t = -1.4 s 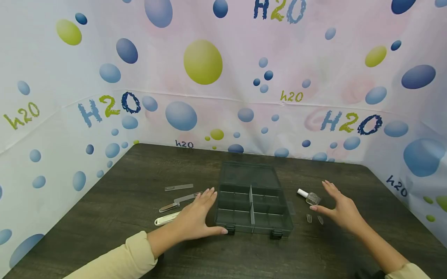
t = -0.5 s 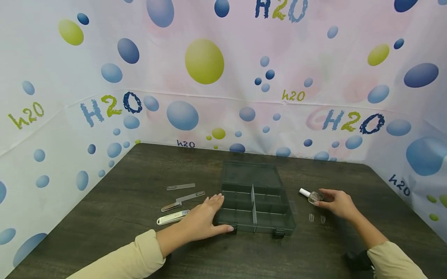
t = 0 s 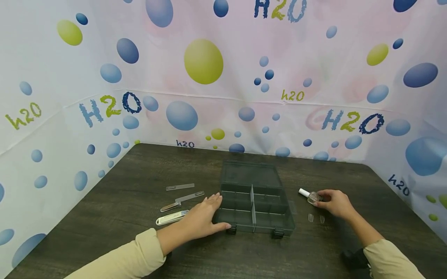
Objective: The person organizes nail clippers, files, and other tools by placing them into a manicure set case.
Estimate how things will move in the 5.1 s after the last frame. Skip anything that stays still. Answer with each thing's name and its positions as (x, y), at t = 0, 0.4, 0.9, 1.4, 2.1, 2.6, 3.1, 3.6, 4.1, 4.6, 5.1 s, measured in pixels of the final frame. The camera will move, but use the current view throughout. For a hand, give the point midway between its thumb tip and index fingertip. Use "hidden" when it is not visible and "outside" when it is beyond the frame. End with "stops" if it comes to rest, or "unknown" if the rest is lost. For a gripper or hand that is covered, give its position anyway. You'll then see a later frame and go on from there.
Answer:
clear nail polish bottle with white cap: (311, 196) (311, 198) (310, 193) (303, 190) (277, 189) (268, 192) (267, 197) stops
right hand: (317, 200) (317, 201) (315, 197) (308, 193) (281, 192) (273, 194) (272, 201) (272, 203) (278, 189) (299, 193) (315, 209)

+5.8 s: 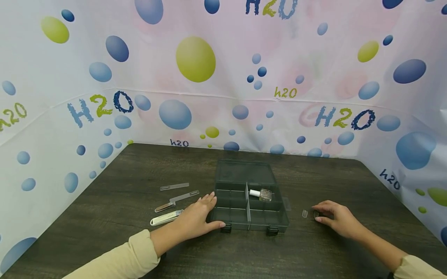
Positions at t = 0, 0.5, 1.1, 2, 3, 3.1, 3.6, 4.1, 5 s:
clear artificial nail tip: (316, 214) (316, 215) (315, 215) (308, 207) (271, 204) (267, 205) (261, 209) (262, 216) (263, 217)
right hand: (314, 217) (315, 218) (316, 220) (311, 210) (274, 207) (270, 207) (262, 212) (262, 218) (276, 202)

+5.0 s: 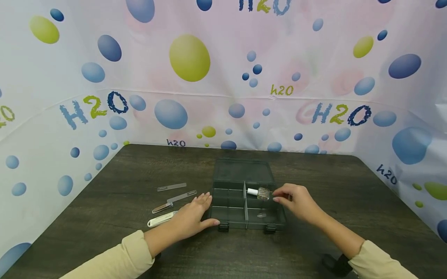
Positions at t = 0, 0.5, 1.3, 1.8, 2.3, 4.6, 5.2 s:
clear artificial nail tip: (303, 211) (303, 211) (302, 211) (301, 211) (300, 204) (267, 220) hidden
right hand: (274, 200) (301, 203) (302, 213) (304, 214) (303, 209) (264, 218) (273, 196)

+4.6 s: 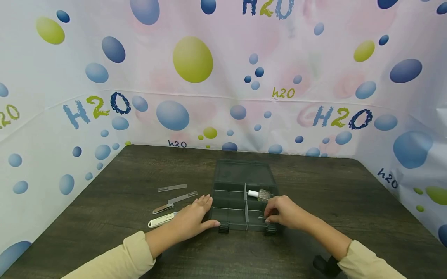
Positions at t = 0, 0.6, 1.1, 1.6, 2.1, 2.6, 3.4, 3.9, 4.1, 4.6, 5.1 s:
beige nail polish bottle with white cap: hidden hidden hidden (188, 221) (188, 221) (186, 221) (186, 222) (191, 216) (196, 212) (211, 205) (227, 199)
right hand: (265, 220) (274, 198) (277, 211) unknown

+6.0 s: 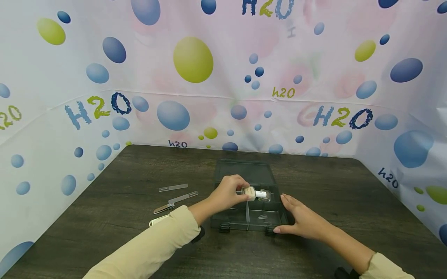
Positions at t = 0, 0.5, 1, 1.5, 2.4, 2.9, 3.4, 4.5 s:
left hand: (251, 194) (257, 195) (256, 200) (254, 198) (261, 186) (249, 180) (229, 182) (180, 206)

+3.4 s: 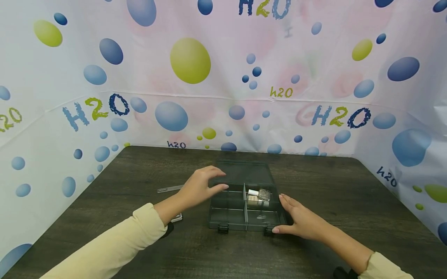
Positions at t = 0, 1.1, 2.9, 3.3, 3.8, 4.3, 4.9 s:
cream and silver nail clipper: (176, 218) (176, 218) (165, 219) (168, 218) (179, 213) (196, 203) (220, 200)
left hand: (226, 182) (178, 207) (158, 224) (161, 222) (171, 217) (189, 207) (214, 205)

